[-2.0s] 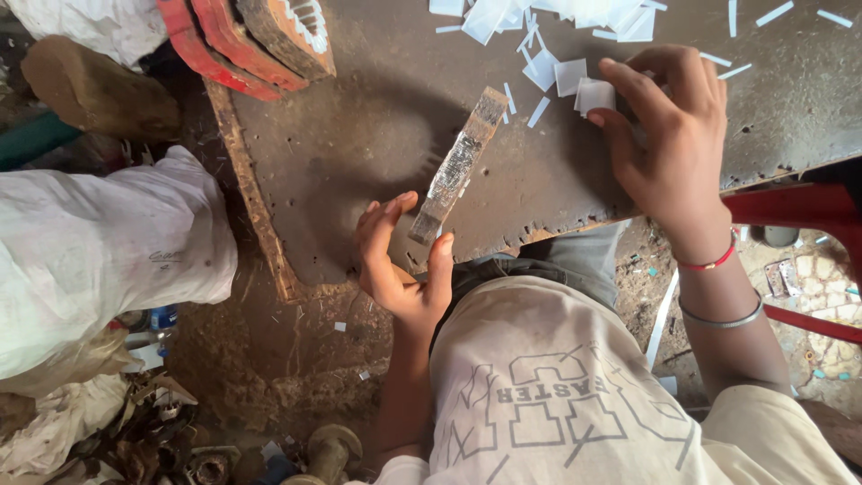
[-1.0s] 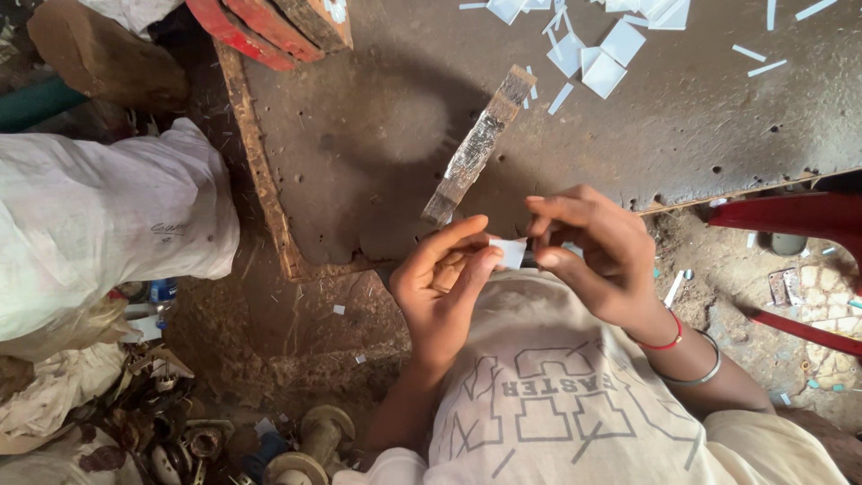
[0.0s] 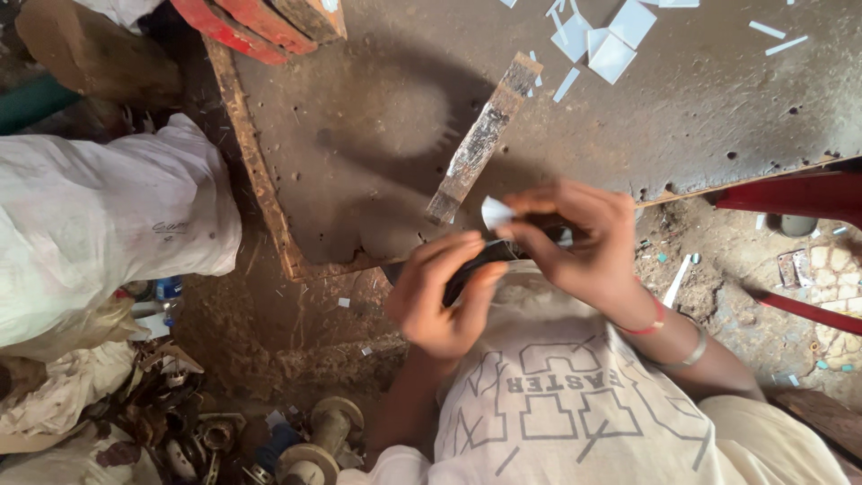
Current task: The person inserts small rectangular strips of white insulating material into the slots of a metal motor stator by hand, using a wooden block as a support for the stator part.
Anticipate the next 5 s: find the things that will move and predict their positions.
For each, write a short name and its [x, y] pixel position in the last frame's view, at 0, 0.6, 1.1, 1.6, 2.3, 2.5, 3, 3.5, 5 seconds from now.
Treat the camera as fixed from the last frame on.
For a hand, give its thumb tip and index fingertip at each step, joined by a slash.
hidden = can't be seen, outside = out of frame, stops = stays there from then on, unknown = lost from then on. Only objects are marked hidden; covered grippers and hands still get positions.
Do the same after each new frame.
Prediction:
metal motor stator: [483, 137] [477, 141] [481, 144] [476, 149] [476, 144] [476, 144] [476, 144] [476, 144] [469, 149]
white insulating paper square: [496, 213] [472, 184] [479, 190] hidden hidden hidden hidden hidden hidden
white insulating paper square: [612, 58] [612, 58] [612, 58] [612, 58] [551, 250] [546, 235] [529, 261] [495, 164] [479, 164]
left hand: [491, 266]/[467, 250] [454, 223]/[430, 167] [457, 221]/[435, 168] [476, 181]/[430, 164] [537, 261]/[533, 244] [519, 250]/[527, 227] [524, 263]/[518, 253] [385, 142]/[386, 132] [448, 132]/[463, 120]
right hand: [502, 230]/[507, 211] [481, 187]/[485, 189] [484, 197]/[523, 177] [566, 151]/[566, 128] [565, 246]/[565, 240] [552, 242]/[556, 230] [542, 275]/[539, 256] [519, 168]/[509, 163] [471, 136]/[509, 137]

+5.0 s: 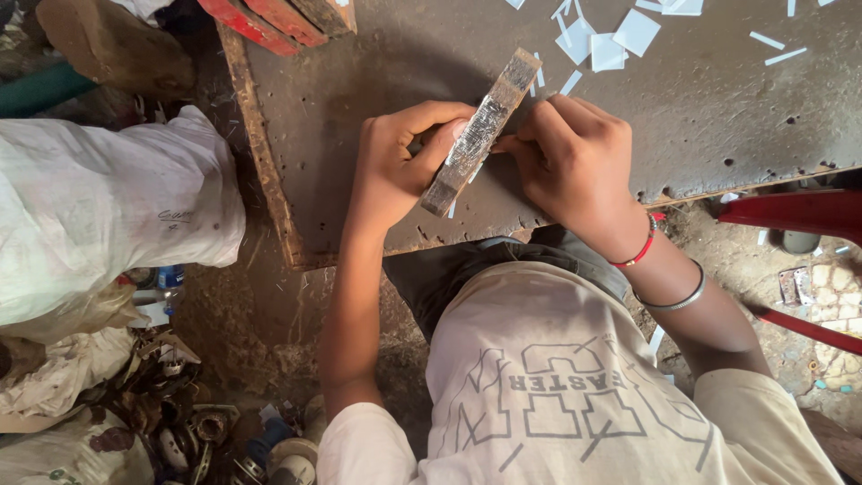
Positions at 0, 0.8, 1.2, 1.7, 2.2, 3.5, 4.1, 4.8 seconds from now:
white insulating paper square: [607, 51] [602, 50] [598, 93] [616, 102] [533, 234] [512, 131] hidden hidden
left hand: [459, 119]/[474, 109] [456, 120]/[464, 111] [420, 109]/[420, 90] [467, 249]/[466, 238] [518, 243]/[505, 206] [409, 88]/[412, 78] [467, 96]/[484, 91] [464, 102]/[474, 100]
right hand: [483, 124]/[520, 124] [604, 111]/[592, 76] [605, 108]/[609, 77] [617, 112]/[644, 90] [553, 245]/[558, 210] [531, 127]/[525, 130] [513, 116]/[548, 119] [532, 107]/[553, 101]

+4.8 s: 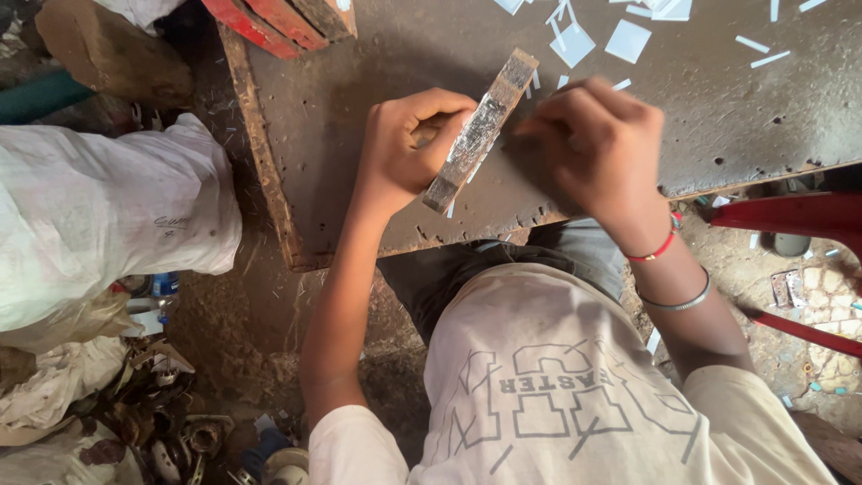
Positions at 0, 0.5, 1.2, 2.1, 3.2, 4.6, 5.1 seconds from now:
white insulating paper square: [572, 44] [570, 117] [502, 243] [520, 251] [479, 192] hidden hidden
white insulating paper square: [628, 40] [628, 40] [628, 40] [628, 40] [628, 40] [553, 243] [533, 246]
left hand: [464, 113]/[474, 111] [437, 110]/[445, 99] [491, 253]/[494, 232] [508, 289]/[498, 276] [434, 196]/[449, 136] [467, 259]/[466, 243] [525, 260]/[531, 242]
right hand: [531, 118]/[551, 112] [602, 134]/[582, 103] [522, 259]/[528, 243] [528, 253]/[536, 232] [478, 205]/[499, 189] [564, 241]/[566, 233] [557, 244]/[548, 234]

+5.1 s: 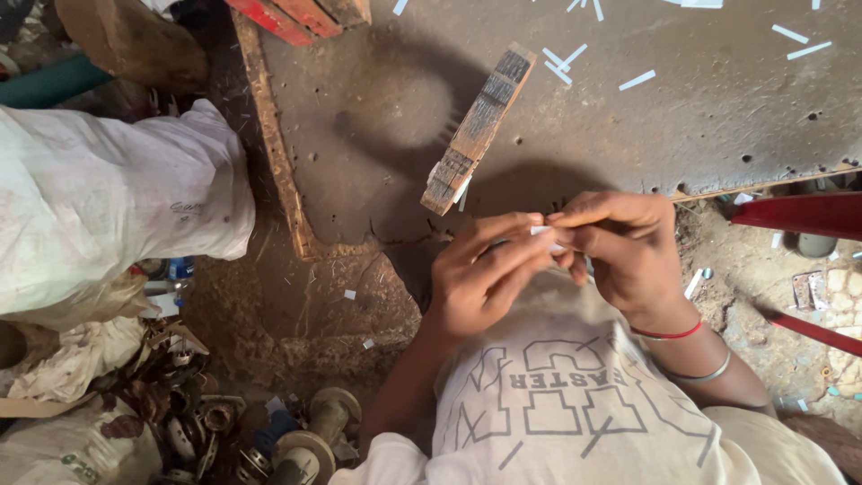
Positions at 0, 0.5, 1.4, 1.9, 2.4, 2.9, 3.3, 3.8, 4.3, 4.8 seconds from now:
white insulating paper square: [544, 236] [500, 198] [475, 173] hidden hidden hidden hidden hidden hidden hidden
white insulating paper square: hidden hidden hidden outside [554, 228] [563, 240] [526, 228] [487, 172] hidden hidden
left hand: [535, 252]/[541, 233] [482, 249]/[477, 236] [475, 198]/[441, 145] [484, 179]/[431, 158] [517, 245]/[505, 232] [556, 257]/[555, 240] [527, 247]/[511, 239] [441, 225]/[413, 162] [496, 222]/[452, 142] [490, 171]/[446, 138]
right hand: [568, 236]/[558, 226] [509, 216]/[520, 198] [480, 166]/[518, 163] [537, 68]/[535, 5] [578, 228]/[568, 222] [582, 232]/[575, 225] [534, 241]/[536, 220] [504, 174]/[503, 169] [498, 173]/[535, 168] [598, 55]/[581, 28]

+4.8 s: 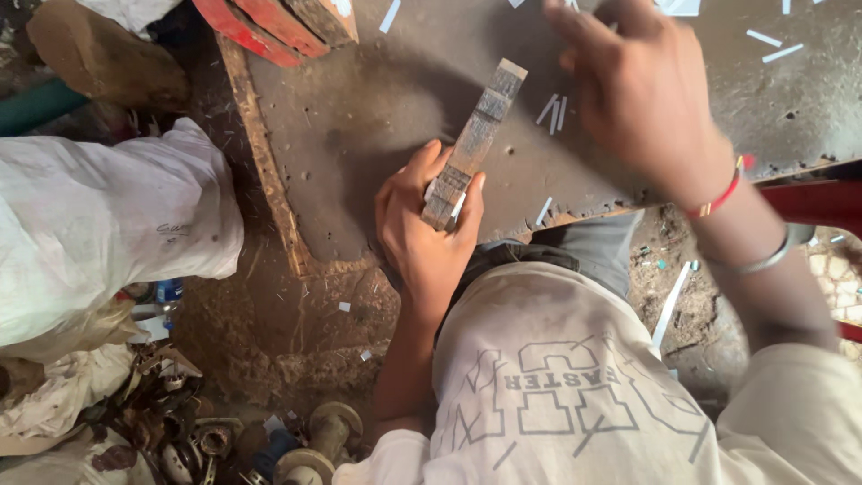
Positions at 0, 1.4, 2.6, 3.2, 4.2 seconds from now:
white insulating paper square: hidden [559, 218] [487, 165] [490, 173] hidden
left hand: [479, 179]/[433, 150] [542, 231]/[532, 205] [430, 234]/[392, 173] [441, 239]/[426, 124] [424, 243]/[395, 167]
right hand: [580, 63]/[562, 37] [570, 221]/[576, 211] [503, 162]/[499, 153] [496, 188]/[517, 164] [533, 205]/[537, 158]

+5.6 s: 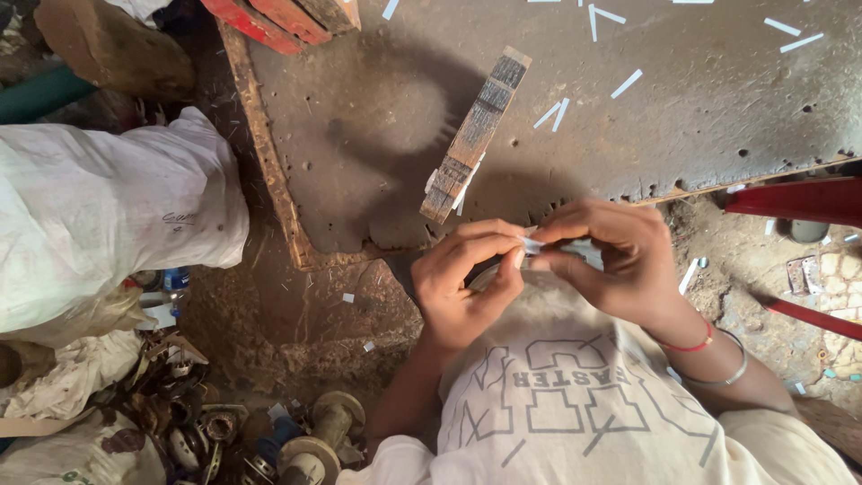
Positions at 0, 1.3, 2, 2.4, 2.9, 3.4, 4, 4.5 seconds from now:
white insulating paper square: [531, 244] [476, 155] hidden hidden hidden hidden hidden hidden
white insulating paper square: hidden hidden hidden hidden [537, 208] [543, 234] [523, 212] hidden
left hand: [518, 252]/[510, 233] [437, 118]/[454, 105] [453, 118]/[465, 109] [451, 117]/[463, 106] [447, 258]/[444, 244] [528, 237]/[533, 217] [511, 252]/[513, 230] [416, 104]/[429, 90]
right hand: [537, 255]/[539, 233] [470, 151]/[492, 138] [479, 133]/[506, 122] [554, 46]/[540, 15] [565, 231]/[548, 214] [560, 234]/[556, 228] [537, 222]/[540, 203] [512, 147]/[487, 140]

